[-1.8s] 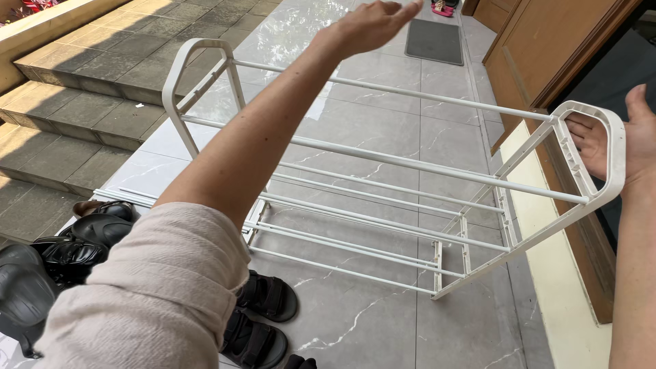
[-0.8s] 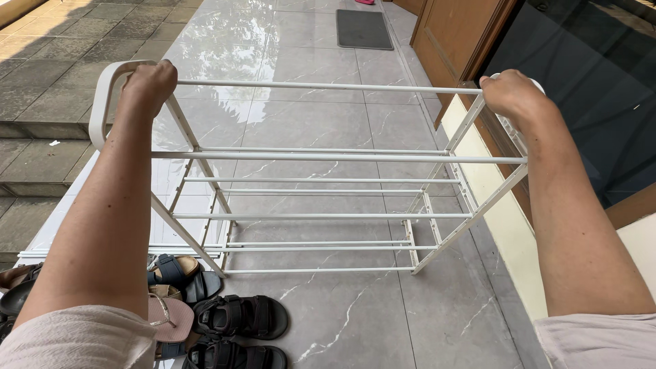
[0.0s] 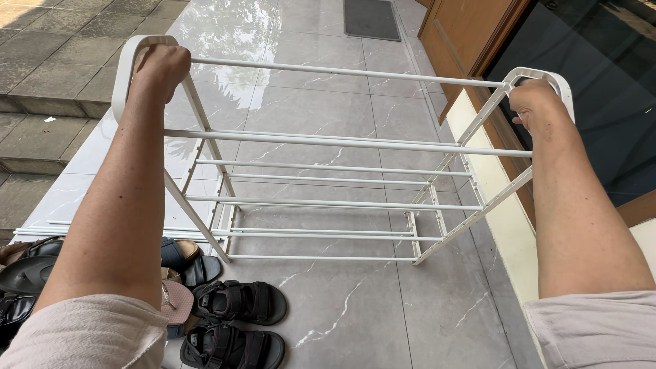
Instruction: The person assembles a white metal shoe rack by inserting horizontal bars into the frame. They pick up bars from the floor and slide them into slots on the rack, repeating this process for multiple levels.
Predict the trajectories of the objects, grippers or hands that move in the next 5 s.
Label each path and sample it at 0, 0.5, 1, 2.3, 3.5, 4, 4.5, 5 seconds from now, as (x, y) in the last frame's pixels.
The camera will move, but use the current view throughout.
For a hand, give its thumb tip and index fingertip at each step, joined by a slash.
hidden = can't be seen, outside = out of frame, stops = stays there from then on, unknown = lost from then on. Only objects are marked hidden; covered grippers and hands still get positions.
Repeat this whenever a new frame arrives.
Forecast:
white metal shoe rack: (333, 169) (330, 169) (328, 167) (352, 184) (354, 182) (345, 178) (348, 172) (347, 159)
left hand: (180, 59)/(166, 68) (180, 60)/(168, 69) (178, 57)/(168, 68) (110, 8)/(175, 47) (52, 16)/(123, 32) (90, 45)/(137, 60) (74, 62)/(89, 45) (182, 199)/(156, 183)

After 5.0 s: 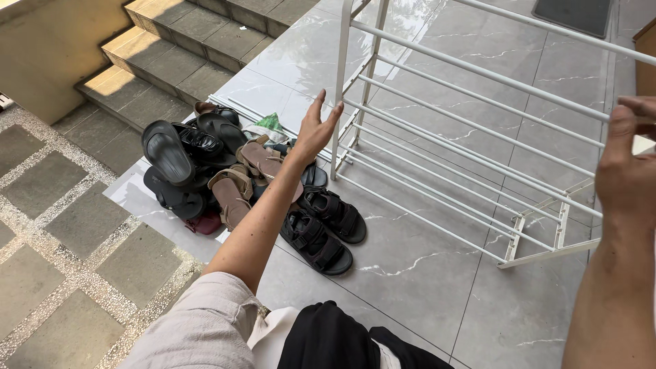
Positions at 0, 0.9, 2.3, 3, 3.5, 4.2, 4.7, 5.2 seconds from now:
white metal shoe rack: (472, 144) (472, 144) (472, 144) (472, 144) (472, 144) (472, 144) (472, 144) (469, 159)
white metal bar: hidden (276, 124) (295, 139) (258, 87) (336, 168) (504, 165) outside (569, 51)
left hand: (341, 106)/(322, 91) (290, 187)/(282, 146) (283, 202)/(287, 160) (287, 193)/(286, 153) (295, 135)/(305, 142) (362, 111)/(355, 96) outside outside/(354, 12)
right hand: (609, 123)/(612, 115) (312, 175)/(313, 173) (323, 159)/(324, 155) (294, 132)/(298, 134) (364, 195)/(370, 199) (506, 176)/(494, 175) (639, 27)/(644, 19) (486, 44)/(484, 49)

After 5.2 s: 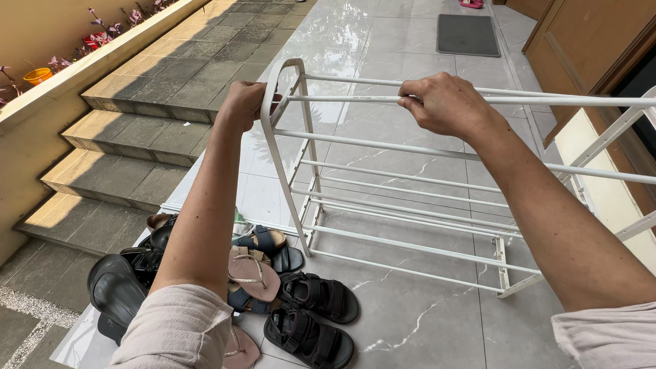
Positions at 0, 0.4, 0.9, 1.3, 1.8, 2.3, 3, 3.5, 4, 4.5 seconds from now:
white metal shoe rack: (430, 184) (425, 185) (426, 186) (426, 187) (423, 191) (425, 186) (421, 178) (429, 176) (422, 177) (420, 173)
white metal bar: (477, 99) (462, 106) (459, 109) (461, 111) (459, 121) (456, 112) (477, 115) (483, 115) (473, 97) (473, 101)
left hand: (275, 84)/(276, 93) (282, 89)/(278, 91) (280, 90)/(279, 99) (281, 89)/(280, 99) (275, 67)/(295, 96) (277, 63)/(299, 93) (302, 92)/(301, 95) stops
right hand: (403, 104)/(404, 106) (401, 108)/(406, 112) (398, 110)/(405, 114) (396, 112)/(403, 118) (362, 117)/(377, 124) (365, 105)/(378, 120) (357, 108)/(368, 124) (401, 130)/(419, 120) (473, 97)/(485, 105) (496, 111)/(526, 114)

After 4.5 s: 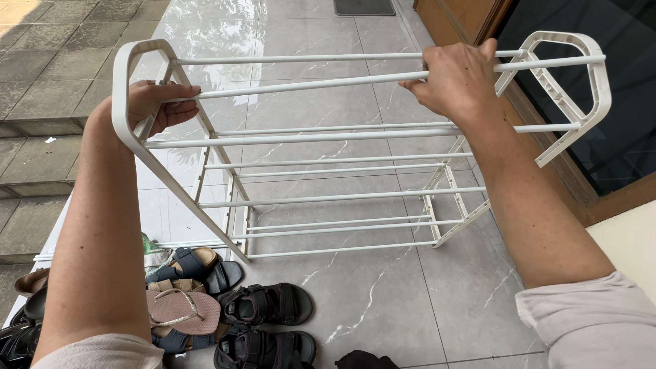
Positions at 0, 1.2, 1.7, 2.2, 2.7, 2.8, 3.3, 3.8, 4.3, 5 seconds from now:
white metal shoe rack: (346, 159) (361, 165) (349, 167) (349, 170) (352, 176) (349, 173) (350, 173) (356, 159) (350, 161) (352, 161)
white metal bar: (381, 79) (388, 116) (369, 116) (342, 128) (339, 132) (336, 123) (347, 119) (375, 111) (364, 104) (346, 91)
left hand: (191, 89)/(190, 92) (173, 63)/(180, 95) (153, 57)/(188, 99) (177, 63)/(184, 77) (181, 61)/(203, 74) (180, 60)/(204, 72) (182, 65)/(197, 75) (133, 114)/(117, 90) (529, 119)/(531, 116) (499, 91)/(498, 87)
right hand: (404, 85)/(431, 84) (394, 121)/(407, 124) (281, 113)/(277, 108) (220, 112)/(234, 116) (207, 113)/(235, 127) (206, 112)/(232, 129) (204, 108)/(228, 124) (569, 34)/(598, 15) (575, 46)/(546, 70) (568, 49)/(557, 80)

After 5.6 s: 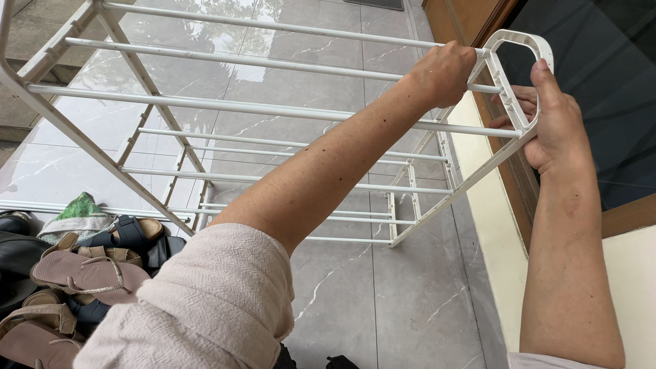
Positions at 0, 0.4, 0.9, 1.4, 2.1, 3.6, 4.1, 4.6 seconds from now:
white metal shoe rack: (282, 149) (275, 149) (272, 148) (269, 146) (267, 147) (301, 152) stops
white metal bar: (302, 67) (298, 62) (298, 62) (295, 63) (297, 63) (333, 77) (329, 61) (329, 72)
left hand: (457, 86)/(459, 70) (455, 83)/(451, 80) (453, 83)/(452, 84) (448, 80)/(446, 82) (450, 83)/(447, 82) (441, 84)/(450, 83) (362, 76)/(341, 74) (130, 2)/outside
right hand: (544, 62)/(504, 90) (538, 60)/(501, 86) (530, 62)/(493, 90) (525, 61)/(488, 87) (522, 62)/(488, 86) (461, 55)/(446, 59) (423, 84)/(438, 100) (380, 90)/(378, 86)

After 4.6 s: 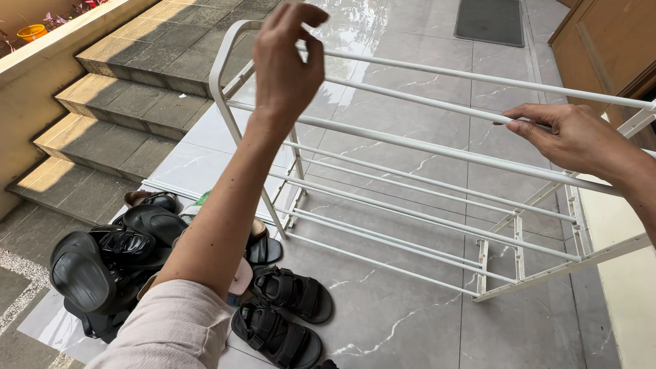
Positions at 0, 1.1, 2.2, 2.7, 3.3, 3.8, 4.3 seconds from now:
white metal bar: (451, 107) (434, 109) (417, 100) (420, 99) (417, 102) (432, 101) (441, 114)
left hand: (304, 46)/(313, 21) (232, 71)/(247, 65) (227, 73)/(237, 67) (225, 75)/(239, 70) (224, 75)/(237, 67) (229, 65)/(241, 66) (228, 68)/(242, 68)
right hand: (512, 130)/(508, 125) (505, 134)/(501, 128) (480, 119)/(490, 125) (489, 120)/(496, 128) (487, 123)/(491, 126) (492, 122)/(498, 124) (496, 127)/(496, 130)

